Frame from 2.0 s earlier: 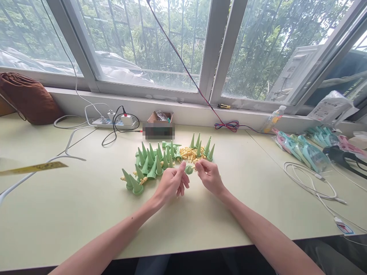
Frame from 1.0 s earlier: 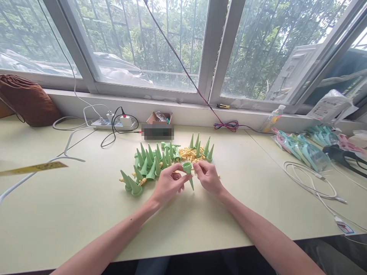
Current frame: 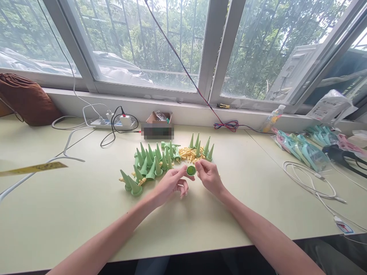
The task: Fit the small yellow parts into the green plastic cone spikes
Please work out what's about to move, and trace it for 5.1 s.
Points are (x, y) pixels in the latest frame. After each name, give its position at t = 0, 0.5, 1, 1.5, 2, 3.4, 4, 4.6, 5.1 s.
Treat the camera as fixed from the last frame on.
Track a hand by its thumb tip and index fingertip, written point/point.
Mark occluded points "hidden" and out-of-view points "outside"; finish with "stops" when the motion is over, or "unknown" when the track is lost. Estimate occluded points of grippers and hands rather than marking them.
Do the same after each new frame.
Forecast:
green plastic cone spike: (191, 170) (190, 170) (193, 163) (192, 172) (189, 168) (188, 168) (189, 168) (191, 164) (191, 173)
left hand: (189, 166)/(192, 181) (193, 177)/(191, 175) (188, 166)/(186, 175) (193, 172)/(189, 181) (190, 173)/(190, 168) (186, 163)/(194, 177) (194, 177)/(193, 173) (188, 168)/(187, 165) (191, 166)/(190, 181)

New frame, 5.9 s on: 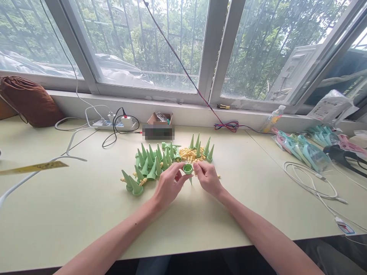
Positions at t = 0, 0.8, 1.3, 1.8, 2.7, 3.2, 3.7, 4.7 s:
left hand: (191, 174)/(188, 168) (188, 163)/(192, 182) (194, 178)/(188, 178) (189, 173)/(190, 161) (194, 177)/(187, 177) (188, 173)/(190, 168) (188, 163)/(191, 179) (190, 174)/(191, 163)

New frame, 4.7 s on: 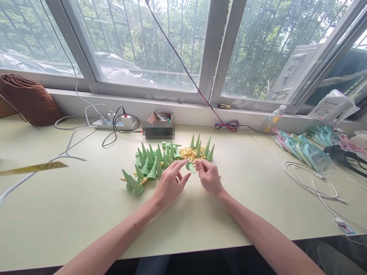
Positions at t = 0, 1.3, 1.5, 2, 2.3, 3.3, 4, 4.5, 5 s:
green plastic cone spike: (190, 167) (190, 170) (191, 170) (190, 169) (189, 169) (187, 175) (186, 177) (187, 180) (187, 181)
small yellow valve body: hidden hidden hidden hidden (193, 167) (190, 171) hidden hidden (189, 174)
left hand: (190, 173)/(191, 162) (192, 175)/(188, 172) (191, 175)/(189, 172) (189, 174)/(190, 169) (190, 171)/(187, 166) (188, 164)/(185, 176) (188, 164)/(186, 176) (190, 165)/(190, 181) (191, 165)/(189, 181)
right hand: (196, 161)/(200, 173) (195, 162)/(201, 176) (196, 162)/(201, 176) (195, 161)/(200, 176) (195, 161)/(198, 174) (190, 168)/(193, 177) (187, 172)/(194, 179) (185, 175)/(192, 181) (184, 178)/(193, 182)

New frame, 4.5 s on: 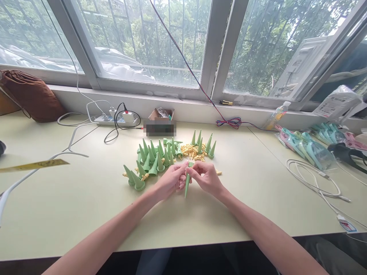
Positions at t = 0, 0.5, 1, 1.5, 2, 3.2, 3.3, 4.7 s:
left hand: (192, 162)/(191, 177) (192, 162)/(190, 177) (192, 163)/(190, 177) (192, 164)/(189, 177) (192, 163)/(190, 176) (189, 170)/(188, 168) (189, 171)/(188, 167) (195, 177)/(191, 186)
right hand: (186, 171)/(193, 178) (185, 174)/(194, 178) (186, 173)/(195, 178) (187, 175)/(196, 178) (188, 169)/(192, 178) (199, 156)/(202, 168) (199, 156)/(202, 168) (197, 163)/(194, 164)

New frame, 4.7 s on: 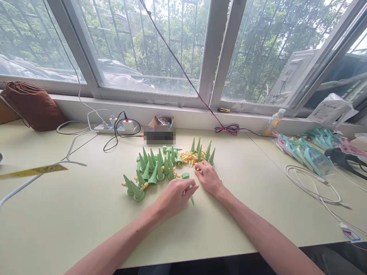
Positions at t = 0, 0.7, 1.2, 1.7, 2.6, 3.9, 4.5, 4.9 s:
small yellow valve body: hidden (192, 181) (192, 181) (192, 181) (192, 181) (192, 180) (192, 176) (190, 171)
left hand: (196, 186)/(192, 195) (190, 180)/(187, 191) (189, 177)/(189, 179) (187, 174)/(189, 178) (186, 175)/(189, 176) (191, 183)/(193, 176) (186, 174)/(189, 172) (184, 171)/(187, 169)
right hand: (197, 170)/(195, 172) (196, 166)/(195, 168) (192, 171)/(191, 171) (193, 169)/(191, 171) (199, 161)/(198, 166) (202, 159)/(201, 165) (202, 159)/(201, 165) (199, 163)/(199, 170)

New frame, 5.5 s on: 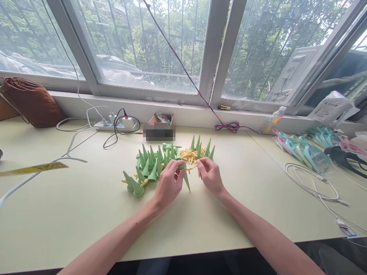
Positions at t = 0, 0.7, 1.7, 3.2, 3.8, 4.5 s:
tiny yellow plug: (196, 163) (194, 163) (189, 167) stops
right hand: (197, 160)/(198, 167) (196, 162)/(195, 167) (189, 170)/(188, 169) (189, 170)/(188, 171) (189, 170)/(189, 172) (189, 170)/(191, 175)

